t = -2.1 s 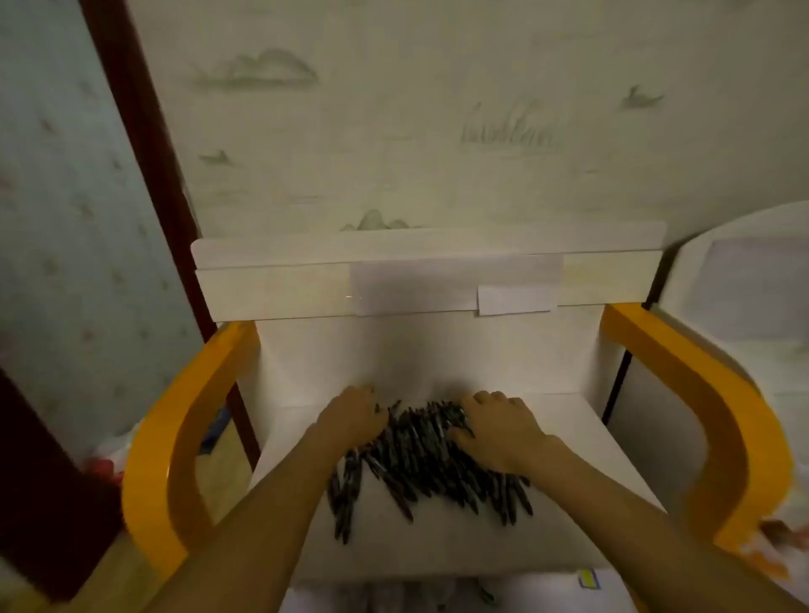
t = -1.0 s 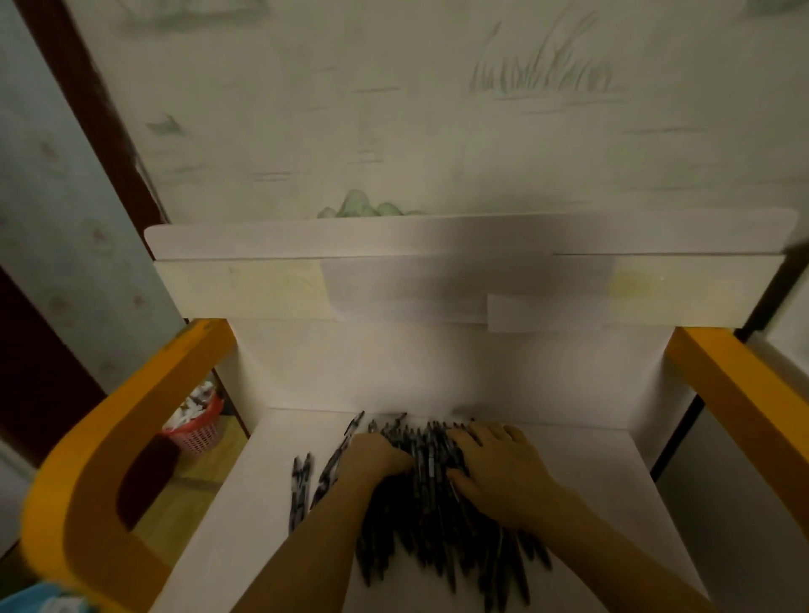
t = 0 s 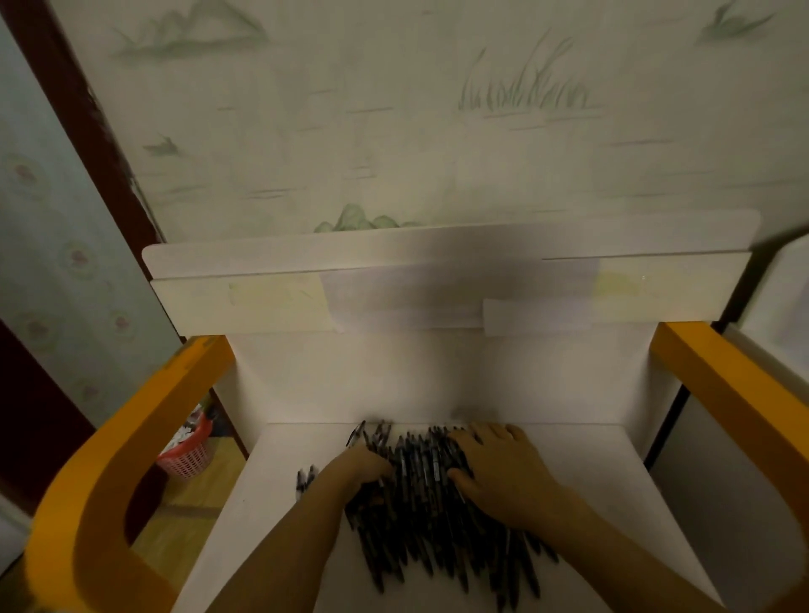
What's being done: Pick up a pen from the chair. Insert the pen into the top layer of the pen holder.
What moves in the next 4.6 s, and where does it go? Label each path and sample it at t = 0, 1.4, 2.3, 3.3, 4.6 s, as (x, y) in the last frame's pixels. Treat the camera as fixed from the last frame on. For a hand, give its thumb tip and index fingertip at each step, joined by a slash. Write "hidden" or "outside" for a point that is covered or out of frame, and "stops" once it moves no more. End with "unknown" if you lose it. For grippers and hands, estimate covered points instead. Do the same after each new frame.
first bunch of black pens: (369, 449) outside outside outside outside
left hand: (389, 477)/(390, 480) outside outside outside outside
right hand: (447, 464)/(453, 427) outside unknown

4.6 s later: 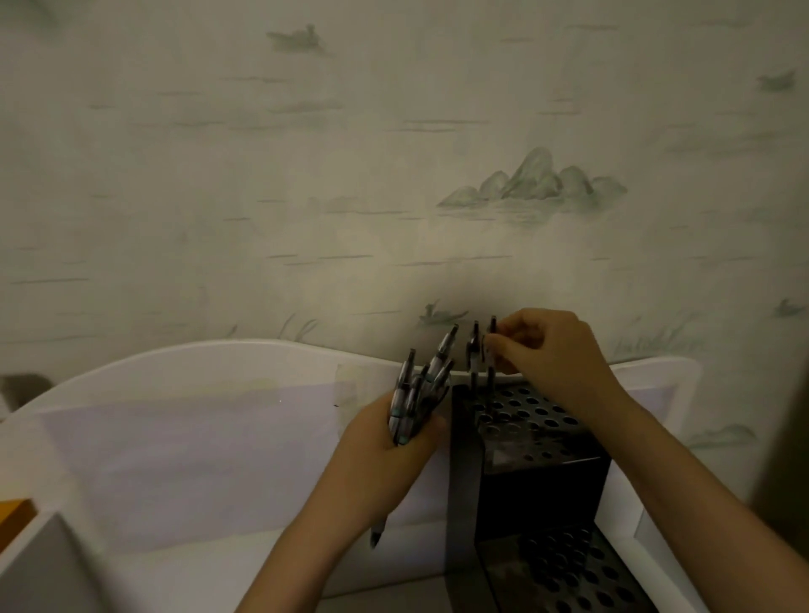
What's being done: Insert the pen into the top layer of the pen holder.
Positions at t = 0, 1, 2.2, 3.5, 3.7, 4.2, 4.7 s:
first bunch of black pens: (415, 404) (450, 414) (426, 412) (462, 393) (448, 393) (444, 394) (453, 394)
black pen 2: hidden (485, 369) (514, 348) (524, 352) stops
black pen 3: hidden hidden hidden (574, 324) (592, 304) (545, 342) (545, 350)
left hand: (437, 415)/(424, 434) (477, 426)/(475, 435) (460, 412)/(452, 424) (500, 398)/(488, 421) (491, 396)/(470, 419) (471, 398)/(463, 416) (483, 396)/(475, 419)
right hand: (484, 338)/(491, 337) (495, 374)/(478, 353) (510, 330)/(511, 318) (582, 298)/(569, 298) (589, 271)/(586, 272) (536, 323)/(535, 322) (535, 346)/(549, 327)

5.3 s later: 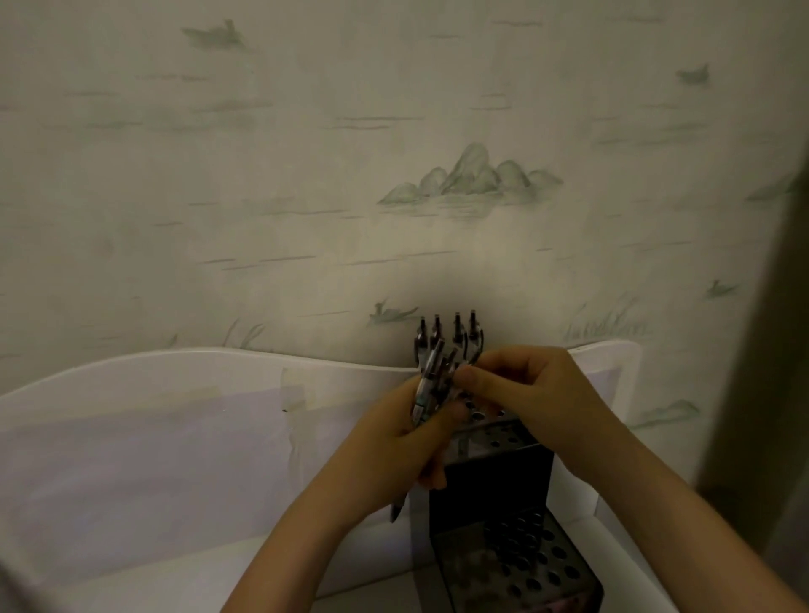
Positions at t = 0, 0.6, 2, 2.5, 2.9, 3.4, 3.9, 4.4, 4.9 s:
first bunch of black pens: (427, 394) (404, 388) (426, 405) (403, 393) (398, 389) (404, 388) (388, 390) hidden hidden
black pen 4: (449, 383) (516, 308) (478, 335) stops
black pen 5: hidden hidden (454, 381) (520, 309) (506, 339) (500, 316) stops
black pen 6: hidden hidden hidden hidden hidden hidden (432, 357) (438, 333) (427, 355)
left hand: (462, 400)/(469, 406) (432, 398)/(428, 415) (462, 412)/(465, 435) (427, 397)/(417, 425) (413, 396)/(408, 412) (420, 397)/(426, 413) (406, 401)/(423, 419) (376, 396)/(391, 414) (374, 393)/(387, 407)
right hand: (462, 374)/(457, 378) (521, 274)/(521, 276) (462, 382)/(451, 375) (530, 279)/(531, 275) (506, 317)/(510, 318) (492, 331)/(497, 313) (443, 343)/(433, 340) (445, 306)/(443, 296) (424, 329)/(425, 325)

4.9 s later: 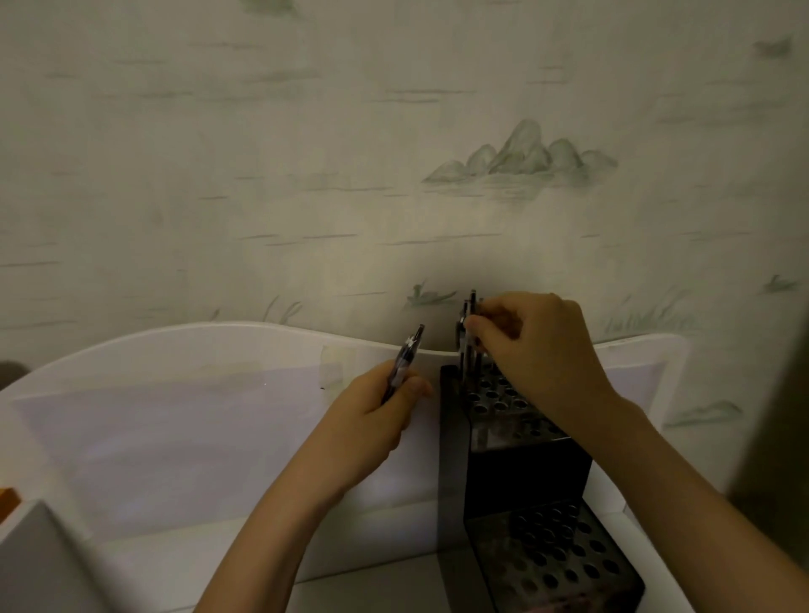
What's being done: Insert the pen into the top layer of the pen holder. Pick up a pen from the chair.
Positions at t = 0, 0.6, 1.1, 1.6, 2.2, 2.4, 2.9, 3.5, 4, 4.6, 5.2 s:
black pen 7: (404, 361) (431, 346) (458, 352) (522, 301) (492, 347) (491, 349) (496, 350) hidden hidden hidden hidden
left hand: (416, 374)/(429, 389) (432, 375)/(431, 397) (451, 377)/(468, 383) (421, 373)/(419, 361) (424, 384)/(418, 362) (430, 387)/(423, 355) (444, 410)/(434, 370) (221, 562)/(201, 494) unknown
right hand: (469, 312)/(469, 308) (469, 340)/(465, 329) (469, 347)/(464, 323) (532, 273)/(533, 259) (486, 327)/(492, 314) (483, 326)/(493, 315) (510, 346)/(519, 340) (257, 567)/(264, 498) unknown

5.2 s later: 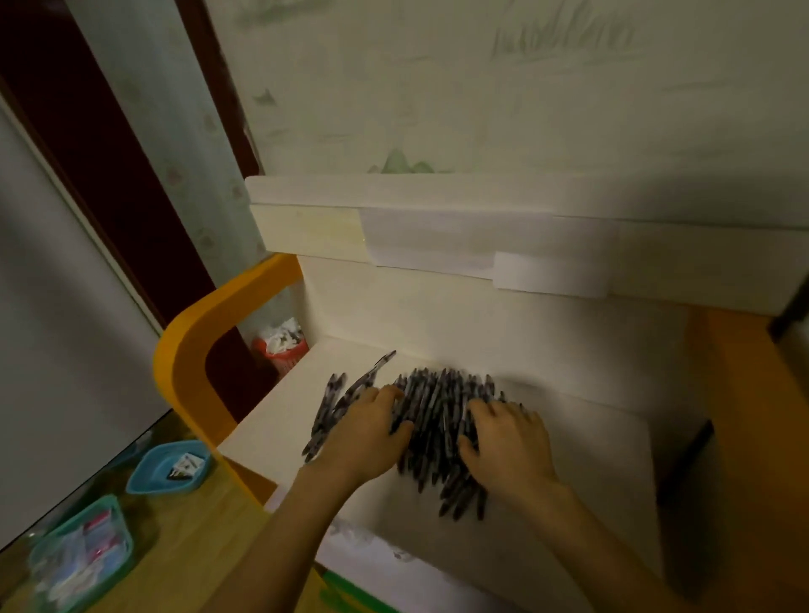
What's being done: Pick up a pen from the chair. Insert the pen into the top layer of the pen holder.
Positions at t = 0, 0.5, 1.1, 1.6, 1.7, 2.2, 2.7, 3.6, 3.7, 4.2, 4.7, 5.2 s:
second bunch of black pens: hidden hidden hidden hidden hidden (408, 376) (409, 341) hidden hidden hidden hidden hidden
left hand: (412, 418)/(403, 387) (436, 396)/(406, 382) (425, 403)/(407, 392) (420, 395)/(397, 373) (419, 397)/(397, 376) (403, 388)/(397, 389) (401, 350)/(399, 347) unknown
right hand: (461, 429)/(470, 411) (448, 396)/(459, 378) (449, 407)/(463, 392) (453, 400)/(462, 391) (451, 393)/(461, 384) (446, 395)/(458, 382) (445, 391)/(456, 384) unknown

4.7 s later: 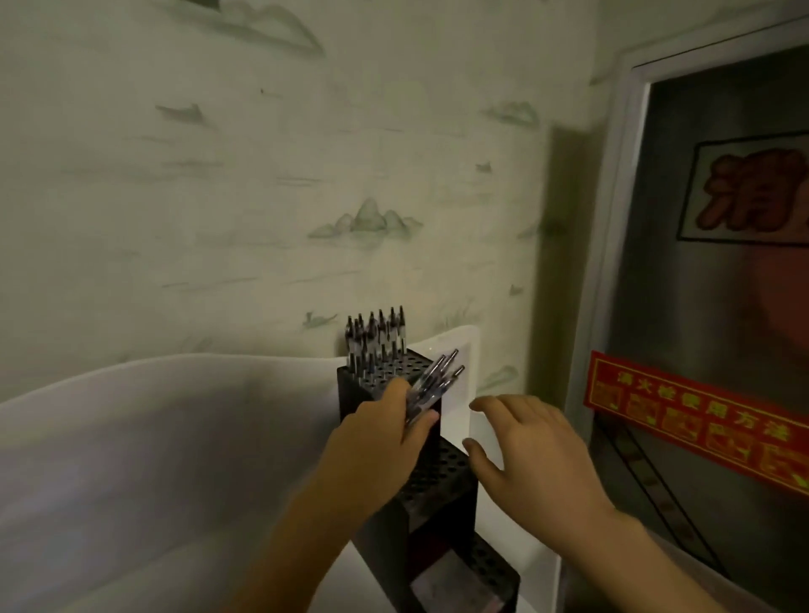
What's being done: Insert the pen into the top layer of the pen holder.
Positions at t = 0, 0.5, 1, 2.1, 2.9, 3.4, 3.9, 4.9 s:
second bunch of black pens: (430, 386) (377, 366) (378, 363) (341, 344) (360, 350) (357, 358) (352, 346) (368, 353)
black pen 8: hidden hidden (398, 353) (382, 326) (382, 335) (381, 341) (381, 341) hidden
black pen 9: hidden hidden hidden hidden (370, 339) (414, 309) (396, 337) hidden
left hand: (437, 407)/(420, 403) (381, 384)/(365, 382) (377, 385)/(365, 383) (349, 360)/(335, 365) (372, 363)/(367, 365) (370, 371)/(366, 375) (355, 363)/(353, 375) (377, 362)/(375, 363)
right hand: (467, 446)/(473, 413) (405, 373)/(403, 360) (414, 334)/(404, 338) (377, 308)/(382, 303) (378, 340)/(373, 330) (416, 299)/(419, 292) (391, 323)/(395, 322) (385, 345)/(381, 338)

